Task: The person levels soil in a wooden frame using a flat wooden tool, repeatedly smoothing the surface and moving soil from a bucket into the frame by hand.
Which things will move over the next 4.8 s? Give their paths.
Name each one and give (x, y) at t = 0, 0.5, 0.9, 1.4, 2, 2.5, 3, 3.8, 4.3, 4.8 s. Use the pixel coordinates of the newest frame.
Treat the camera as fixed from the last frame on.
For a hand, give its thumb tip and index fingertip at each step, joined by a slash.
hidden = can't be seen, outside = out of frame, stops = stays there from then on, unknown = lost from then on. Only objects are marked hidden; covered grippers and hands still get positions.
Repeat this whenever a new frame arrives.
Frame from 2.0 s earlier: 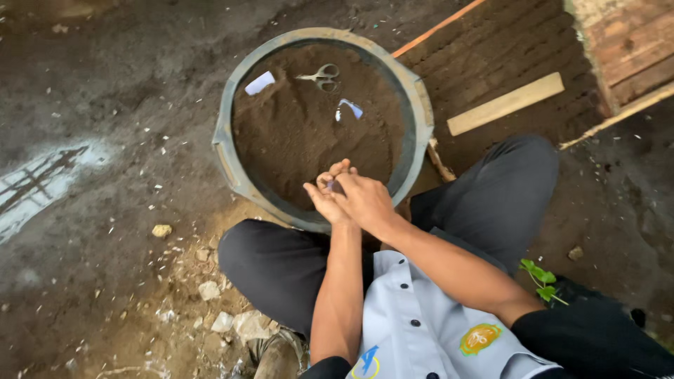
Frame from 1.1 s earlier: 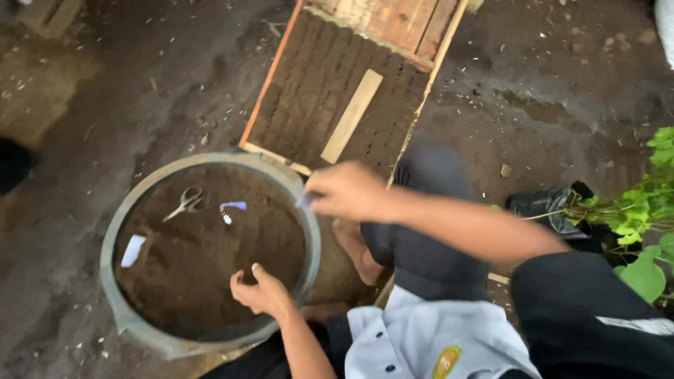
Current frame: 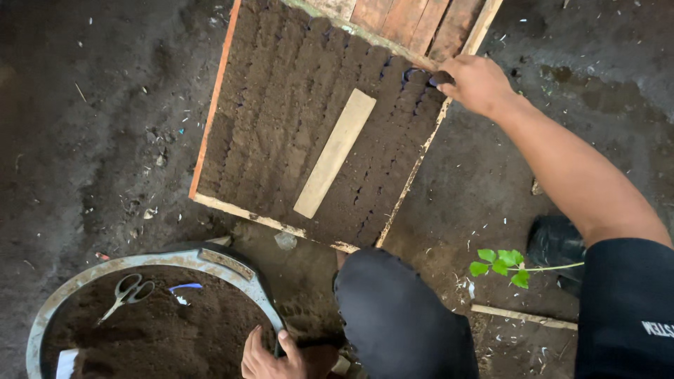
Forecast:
flat wooden slat: (335, 154) (335, 154) (335, 154) (335, 154) (335, 154) (356, 120) (321, 207) (334, 165) (330, 192) (325, 200)
left hand: (279, 332)/(259, 329) (280, 334)/(261, 332) (281, 333)/(263, 333) (282, 335)/(264, 332) (280, 334)/(263, 331) (278, 337)/(261, 333) (280, 336)/(261, 335) (274, 344)/(259, 340) (274, 346)/(261, 340) (277, 340)/(263, 337)
right hand: (442, 88)/(444, 70) (439, 89)/(440, 69) (455, 86)/(448, 82) (458, 93)/(449, 85) (360, 139)/(371, 154) (373, 150)/(377, 142) (332, 222)/(339, 216) (344, 176)/(353, 183) (392, 233)/(390, 205) (358, 234)/(362, 220)

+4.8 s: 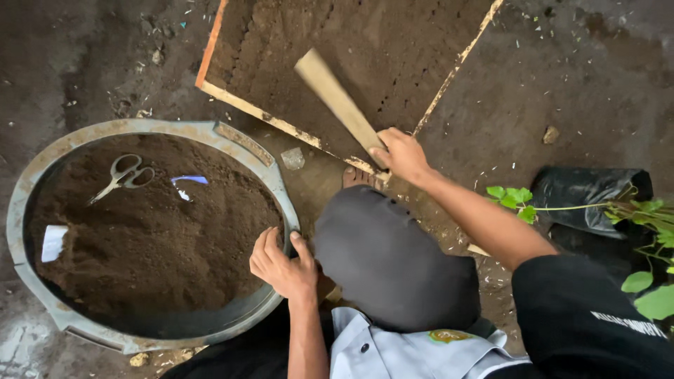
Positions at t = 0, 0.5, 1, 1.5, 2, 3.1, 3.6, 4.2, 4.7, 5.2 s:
flat wooden slat: (344, 109) (361, 73) (374, 70) (383, 72) (324, 153) (399, 167) (355, 160) (322, 117) (385, 157) (391, 168)
left hand: (291, 234)/(276, 230) (290, 233)/(275, 229) (290, 233)/(275, 229) (290, 231)/(276, 228) (291, 232)/(276, 228) (277, 241)/(264, 238) stops
right hand: (372, 153)/(378, 141) (405, 87)/(412, 80) (410, 55)/(419, 58) (421, 65)/(416, 67) (358, 170)/(364, 163) (436, 190)/(444, 181) (405, 168)/(411, 160) (365, 146)/(372, 135) (427, 177)/(432, 166) (429, 187)/(436, 178)

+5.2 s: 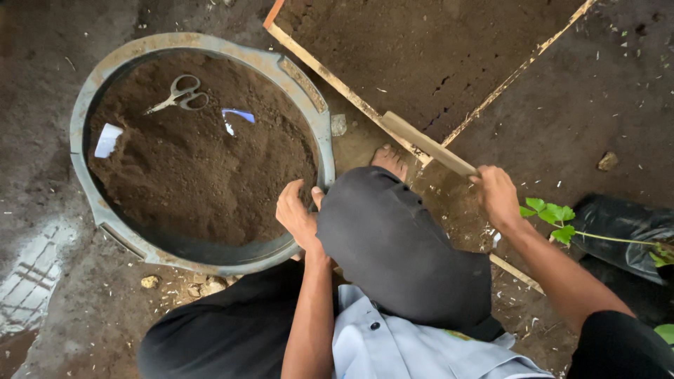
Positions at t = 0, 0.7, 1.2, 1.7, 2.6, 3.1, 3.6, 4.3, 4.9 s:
flat wooden slat: (436, 151) (422, 135) (383, 104) (367, 88) (341, 67) (330, 43) (339, 32) (321, 59) (384, 107)
right hand: (470, 179)/(480, 172) (455, 169)/(463, 163) (403, 132)/(411, 118) (385, 119)/(394, 106) (363, 98)/(372, 87) (356, 75)/(366, 70) (360, 67)/(370, 61) (348, 85)/(346, 76) (405, 131)/(410, 125)

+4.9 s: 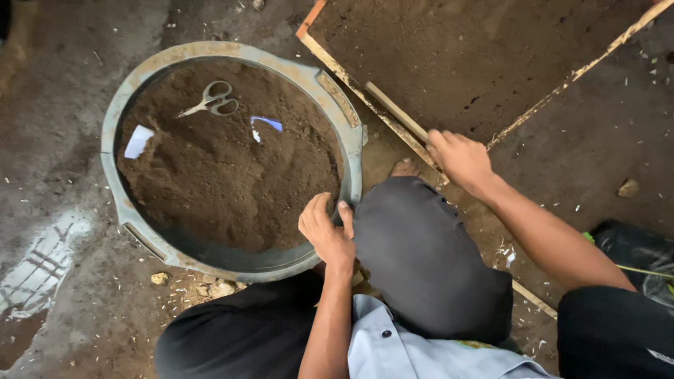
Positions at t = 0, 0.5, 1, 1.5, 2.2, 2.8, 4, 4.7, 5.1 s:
flat wooden slat: (411, 124) (402, 118) (366, 62) (381, 46) (374, 86) (423, 92) (435, 33) (406, 7) outside
right hand: (430, 150)/(436, 144) (423, 146)/(428, 136) (386, 101)/(393, 88) (386, 62)/(394, 47) (398, 113)/(403, 103) (441, 124)/(448, 116) (442, 61)/(454, 53) (412, 54)/(423, 47) (422, 15)/(436, 15)

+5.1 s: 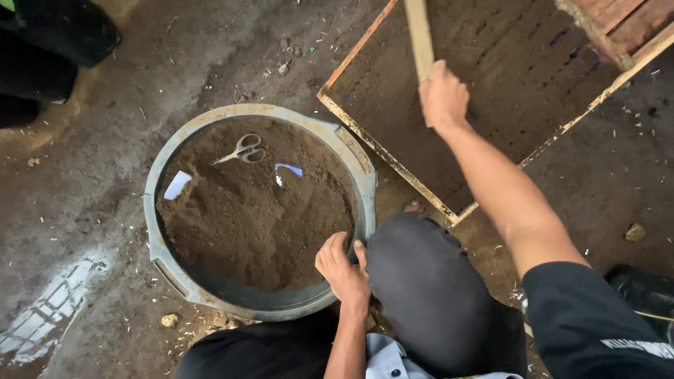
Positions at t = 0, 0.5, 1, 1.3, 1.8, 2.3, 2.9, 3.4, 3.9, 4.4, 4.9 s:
flat wooden slat: (423, 53) (376, 105) (437, 81) (584, 85) (496, 85) (509, 91) (526, 148) (457, 178) (440, 162) (442, 164) (453, 163)
left hand: (354, 242)/(344, 235) (355, 241)/(343, 234) (353, 241)/(342, 233) (357, 241)/(343, 232) (355, 240)/(343, 233) (357, 239)/(343, 233) (353, 239)/(343, 231) (363, 224)/(350, 209) (377, 236)/(353, 217) stops
right hand: (425, 79)/(437, 79) (393, 136)/(396, 130) (444, 114)/(453, 116) (563, 115)/(571, 119) (487, 125)/(494, 126) (495, 129)/(505, 132) (503, 172)/(513, 167) (438, 180)/(446, 184) (461, 158)/(449, 167) (457, 158)/(450, 166) (473, 156)/(475, 162)

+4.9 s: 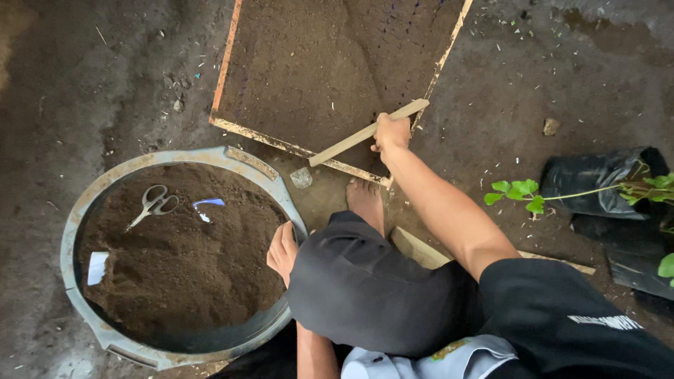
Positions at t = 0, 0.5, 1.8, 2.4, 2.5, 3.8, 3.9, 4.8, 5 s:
flat wooden slat: (369, 132) (385, 120) (432, 65) (431, 76) (417, 94) (405, 37) (408, 41) (425, 59) (429, 65)
right hand: (381, 118)/(387, 123) (398, 98)/(412, 104) (437, 32)/(448, 43) (442, 43)/(450, 50) (422, 61)/(434, 69) (410, 4)/(420, 8) (415, 5)/(423, 10) (438, 21)/(443, 31) (441, 28)/(447, 35)

